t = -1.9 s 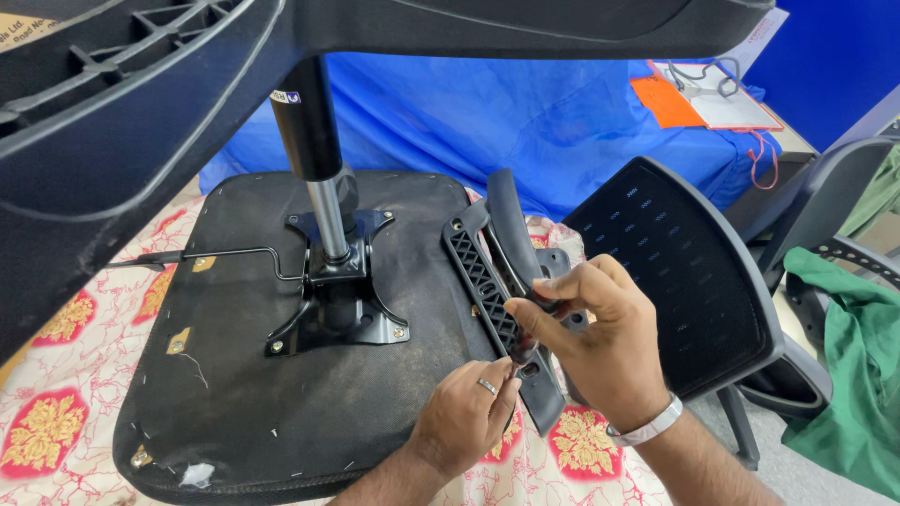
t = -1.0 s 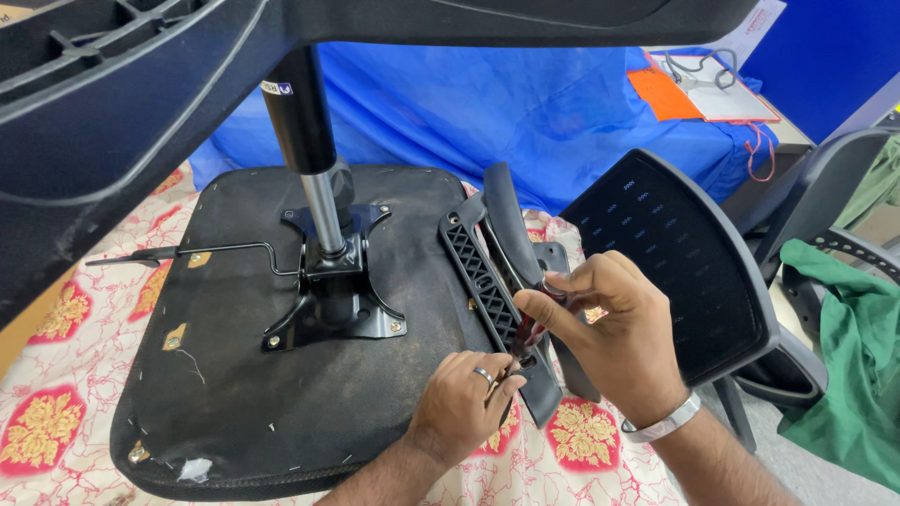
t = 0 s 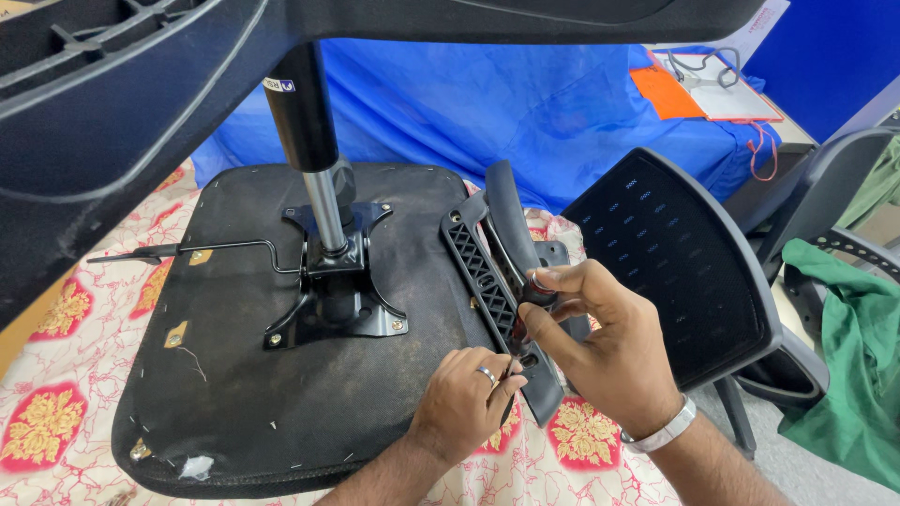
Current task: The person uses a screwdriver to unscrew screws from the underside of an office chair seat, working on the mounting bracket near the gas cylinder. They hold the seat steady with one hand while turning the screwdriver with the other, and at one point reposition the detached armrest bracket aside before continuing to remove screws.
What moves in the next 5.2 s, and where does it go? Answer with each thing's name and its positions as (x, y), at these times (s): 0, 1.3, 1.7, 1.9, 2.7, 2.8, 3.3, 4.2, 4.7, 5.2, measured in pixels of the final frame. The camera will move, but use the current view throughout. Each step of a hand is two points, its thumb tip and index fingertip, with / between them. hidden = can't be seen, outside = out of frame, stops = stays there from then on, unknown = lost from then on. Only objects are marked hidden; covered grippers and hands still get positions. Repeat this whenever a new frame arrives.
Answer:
left hand: (522, 381)/(511, 370) (516, 388)/(507, 374) (511, 389)/(507, 379) (516, 383)/(504, 375) (518, 378)/(507, 368) (518, 377)/(506, 368) (515, 378)/(506, 371) (523, 373)/(502, 361) (525, 362)/(516, 361) (544, 363)/(523, 337)
right hand: (530, 312)/(544, 283) (531, 296)/(547, 284) (526, 294)/(550, 283) (527, 300)/(540, 279) (534, 289)/(559, 281) (535, 293)/(555, 283) (539, 301)/(545, 279) (531, 310)/(547, 281) (540, 314)/(549, 280) (527, 314)/(549, 280)

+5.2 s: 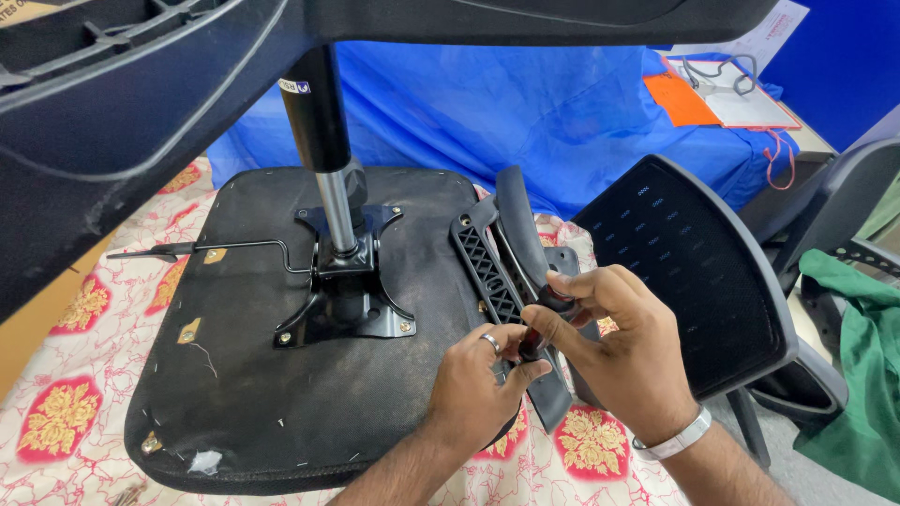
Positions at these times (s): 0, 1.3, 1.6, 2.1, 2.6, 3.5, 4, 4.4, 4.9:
red and black screwdriver: (533, 337) (536, 325) (535, 321) (531, 327) (520, 323) (521, 328) (529, 327) (539, 325) (538, 331)
left hand: (550, 368)/(530, 341) (549, 359)/(533, 314) (543, 345)/(540, 313) (551, 350)/(538, 306) (545, 347)/(527, 301) (535, 350)/(525, 311) (545, 355)/(527, 305) (553, 354)/(541, 315) (554, 357)/(534, 319)
right hand: (534, 318)/(557, 285) (547, 314)/(557, 292) (547, 313)/(556, 291) (534, 312)/(554, 292) (530, 309)/(537, 285) (527, 312)/(538, 294) (537, 312)/(543, 292) (544, 308)/(553, 290) (541, 310)/(559, 294)

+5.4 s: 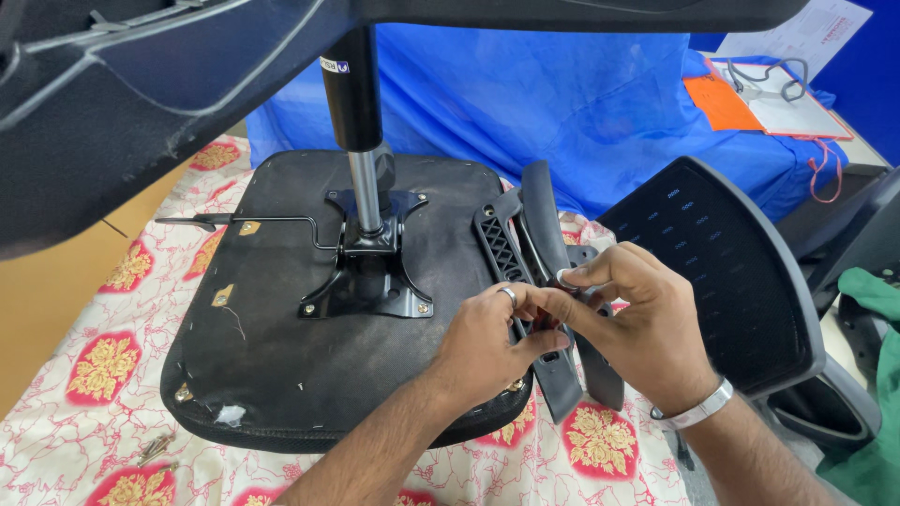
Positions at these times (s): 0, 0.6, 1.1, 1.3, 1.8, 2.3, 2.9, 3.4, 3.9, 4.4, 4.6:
left hand: (561, 340)/(549, 315) (558, 342)/(562, 319) (553, 346)/(554, 305) (552, 352)/(546, 319) (551, 350)/(543, 324) (553, 349)/(546, 322) (553, 357)/(549, 318) (557, 360)/(552, 320) (558, 359)/(546, 320) (558, 359)/(552, 324) (551, 349)/(552, 302)
right hand: (550, 299)/(575, 283) (567, 307)/(584, 286) (557, 308)/(574, 286) (553, 307)/(573, 281) (556, 302)/(577, 278) (559, 304)/(580, 285) (556, 309)/(576, 289) (558, 314)/(576, 292) (554, 308)/(583, 295) (552, 311)/(581, 290) (560, 309)/(577, 283)

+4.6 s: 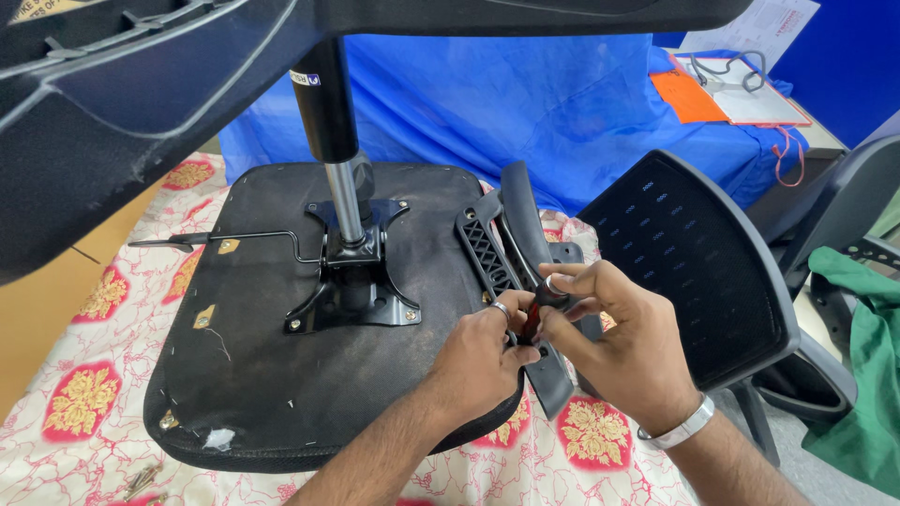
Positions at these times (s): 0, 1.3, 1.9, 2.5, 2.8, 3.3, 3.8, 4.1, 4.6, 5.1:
red and black screwdriver: (532, 319) (529, 327) (527, 324) (531, 335) (525, 327) (527, 328) (526, 328) (528, 334) (528, 339) (524, 331)
left hand: (540, 352)/(537, 305) (538, 353)/(530, 300) (534, 354)/(532, 300) (543, 366)/(530, 316) (539, 357)/(531, 335) (538, 358)/(535, 333) (538, 360)/(535, 325) (541, 361)/(528, 336) (544, 370)/(528, 344) (538, 364)/(525, 336)
right hand: (545, 312)/(561, 285) (543, 314)/(563, 289) (543, 319)/(559, 294) (540, 318)/(562, 296) (536, 324)/(556, 295) (540, 323)/(558, 299) (542, 323)/(556, 294) (533, 319)/(558, 295) (530, 324)/(559, 307) (535, 326)/(549, 300)

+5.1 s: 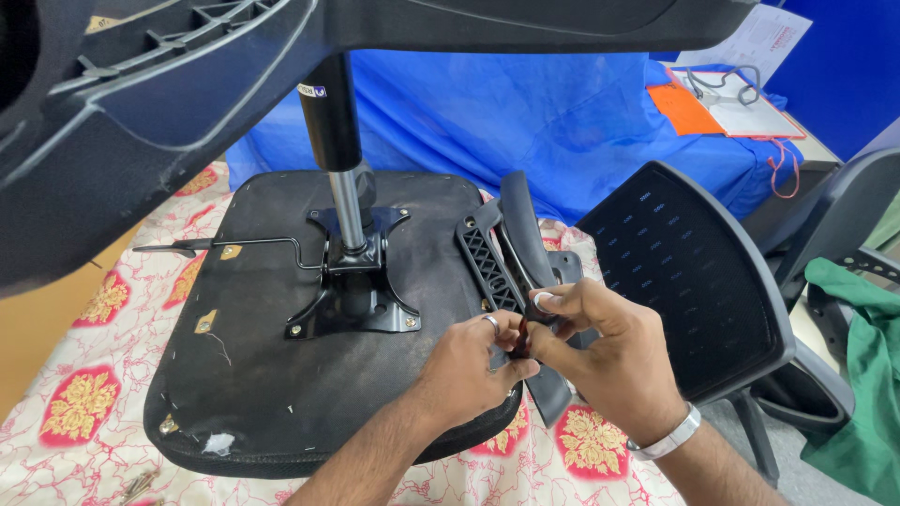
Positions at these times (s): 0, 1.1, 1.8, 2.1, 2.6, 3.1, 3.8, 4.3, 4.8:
red and black screwdriver: (525, 337) (520, 338) (526, 343) (524, 342) (523, 331) (526, 332) (531, 340) (540, 311) (364, 336)
left hand: (538, 370)/(526, 343) (530, 367)/(527, 348) (529, 363)/(522, 355) (523, 363)/(525, 356) (543, 375)/(525, 347) (531, 366)/(523, 357) (527, 371)/(530, 357) (470, 382)/(473, 358) (220, 393)/(214, 389)
right hand: (535, 332)/(549, 306) (525, 337)/(541, 299) (532, 333)/(551, 302) (531, 338)/(552, 304) (534, 337)/(524, 289) (530, 338)/(532, 291) (528, 334)/(556, 296) (534, 318)/(567, 266) (365, 348)/(382, 286)

